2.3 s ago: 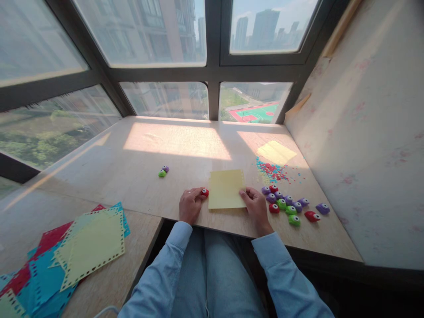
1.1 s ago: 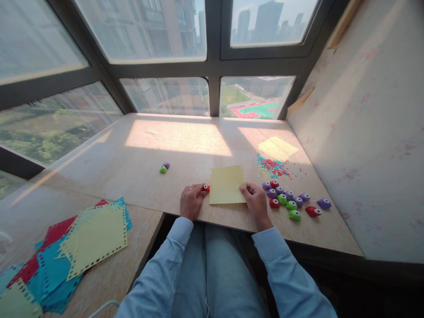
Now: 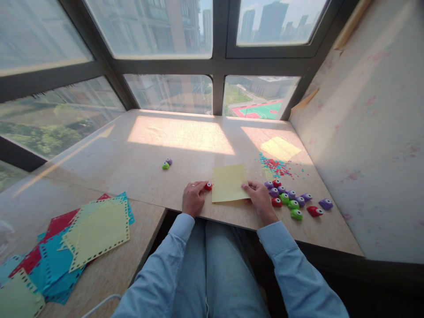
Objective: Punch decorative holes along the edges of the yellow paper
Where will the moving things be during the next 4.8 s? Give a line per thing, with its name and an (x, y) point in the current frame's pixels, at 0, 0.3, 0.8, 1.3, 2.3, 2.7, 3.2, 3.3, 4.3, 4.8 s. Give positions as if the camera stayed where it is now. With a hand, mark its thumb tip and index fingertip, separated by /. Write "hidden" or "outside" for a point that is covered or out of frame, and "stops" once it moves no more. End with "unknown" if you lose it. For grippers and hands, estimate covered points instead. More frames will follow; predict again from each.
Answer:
left hand: (200, 190)/(209, 182) (205, 188)/(210, 182) (207, 188)/(208, 185) (209, 190)/(212, 187) (207, 190)/(210, 185) (207, 190)/(210, 185) (203, 185)/(203, 183) (202, 183)/(203, 183) (211, 181)/(204, 190) (214, 179)/(201, 189)
right hand: (242, 185)/(240, 184) (241, 185)/(240, 184) (252, 185)/(251, 183) (225, 201)/(223, 192) (229, 199)/(224, 189) (228, 199)/(224, 190) (229, 197)/(226, 188) (230, 196)/(227, 187) (232, 195)/(227, 193) (242, 189)/(239, 186)

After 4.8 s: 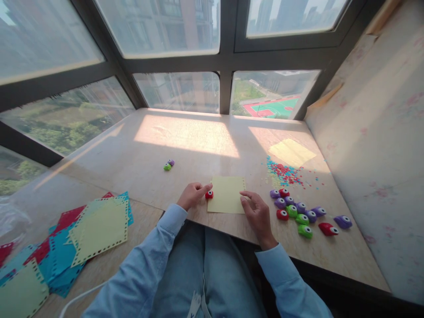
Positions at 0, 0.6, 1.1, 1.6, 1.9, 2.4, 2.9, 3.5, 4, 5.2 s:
red craft punch: (209, 194) (211, 194) (211, 194) (210, 193) (211, 193) (211, 193) (201, 192) (195, 191) (193, 201) (255, 194)
left hand: (214, 185)/(200, 194) (215, 188)/(204, 194) (214, 189)/(209, 193) (214, 191)/(210, 195) (215, 191)/(210, 195) (213, 187)/(210, 190) (203, 184)/(202, 191) (194, 184)/(196, 191) (193, 194)/(196, 199) (237, 205)/(236, 198)
right hand: (243, 198)/(240, 194) (242, 199)/(239, 197) (241, 200)/(238, 199) (241, 201)/(237, 200) (240, 200)/(236, 199) (239, 202)/(235, 201) (239, 202)/(235, 201) (242, 211)/(239, 207) (194, 212)/(193, 203) (248, 197)/(252, 193)

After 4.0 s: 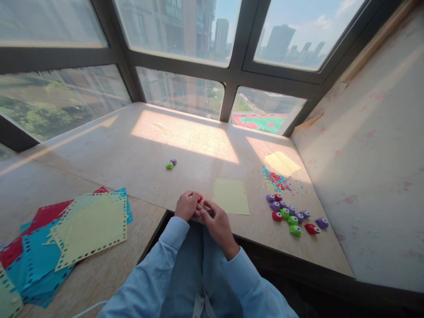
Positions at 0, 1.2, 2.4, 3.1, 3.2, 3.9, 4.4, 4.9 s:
red craft punch: (199, 200) (256, 196) (249, 192) (248, 197) (248, 196) stops
left hand: (198, 194)/(200, 198) (240, 205)/(240, 199) (246, 205)/(241, 196) (241, 199)/(241, 194) (241, 201)/(241, 194) (240, 201)/(242, 193) (239, 200)/(240, 190) (239, 200)/(240, 196)
right hand: (201, 210)/(199, 202) (250, 199)/(252, 196) (250, 195)/(244, 190) (249, 198)/(245, 195) (249, 198)/(245, 195) (248, 197)/(247, 195) (247, 195)/(248, 193) (245, 189)/(252, 189)

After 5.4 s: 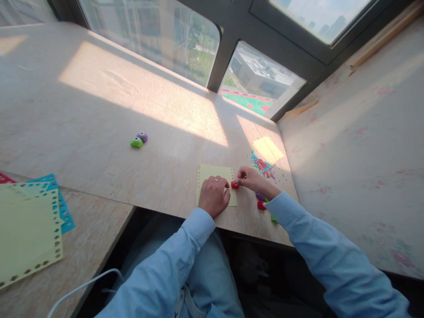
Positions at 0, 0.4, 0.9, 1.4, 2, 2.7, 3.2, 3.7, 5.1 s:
red craft punch: (235, 185) (234, 184) (234, 182) (233, 182) (235, 183) (238, 184) (236, 185) (237, 185) (243, 183)
left hand: (227, 190)/(227, 189) (226, 190)/(227, 190) (225, 191)/(226, 190) (226, 199)/(227, 196) stops
right hand: (235, 182)/(239, 180) (235, 182)/(237, 178) (234, 181)/(236, 179) (234, 180)/(237, 177) (236, 181)/(239, 181) (242, 185)/(236, 185) (239, 188)/(235, 187) (241, 188)/(238, 186) (244, 185)/(243, 182)

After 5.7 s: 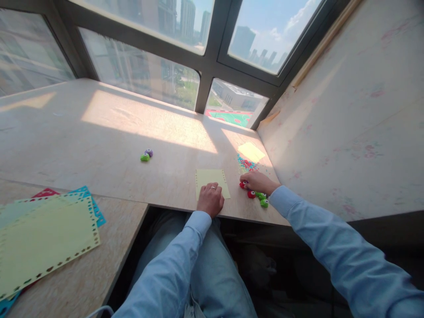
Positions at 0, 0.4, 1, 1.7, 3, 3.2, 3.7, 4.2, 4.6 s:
red craft punch: (243, 185) (244, 185) (251, 190) (251, 200) (263, 186) stops
left hand: (221, 195)/(221, 193) (220, 194)/(221, 193) (220, 195)/(221, 193) (220, 194)/(221, 192) (220, 194)/(221, 193) (220, 195)/(221, 194) (195, 181)/(198, 176) (176, 182)/(176, 180) (187, 184)/(186, 186)
right hand: (247, 185)/(243, 185) (246, 186)/(243, 184) (256, 189)/(248, 186) (250, 201)/(247, 200) (266, 179)/(263, 177) (258, 187)/(255, 186) (232, 193)/(228, 192) stops

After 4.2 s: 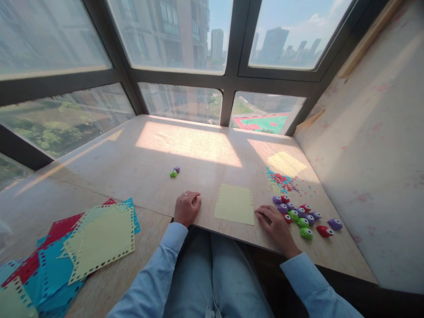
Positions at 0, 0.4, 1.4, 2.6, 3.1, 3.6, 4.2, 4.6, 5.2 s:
green craft punch: (174, 174) (174, 174) (174, 174) (174, 174) (174, 174) (173, 174) (201, 192) (211, 200) (217, 200)
left hand: (198, 197)/(199, 195) (208, 199)/(208, 201) (273, 183)/(276, 178) (263, 172)/(259, 164) (199, 166)/(199, 161) (176, 178)/(174, 175) (204, 194)/(202, 191) (211, 205)/(214, 196) (222, 205)/(218, 195)
right hand: (259, 213)/(255, 213) (260, 213)/(255, 213) (261, 214)/(256, 212) (261, 214)/(256, 215) (261, 215)/(256, 215) (259, 216)/(256, 216) (261, 215)/(258, 215) (262, 214)/(258, 214) (258, 214)/(256, 203)

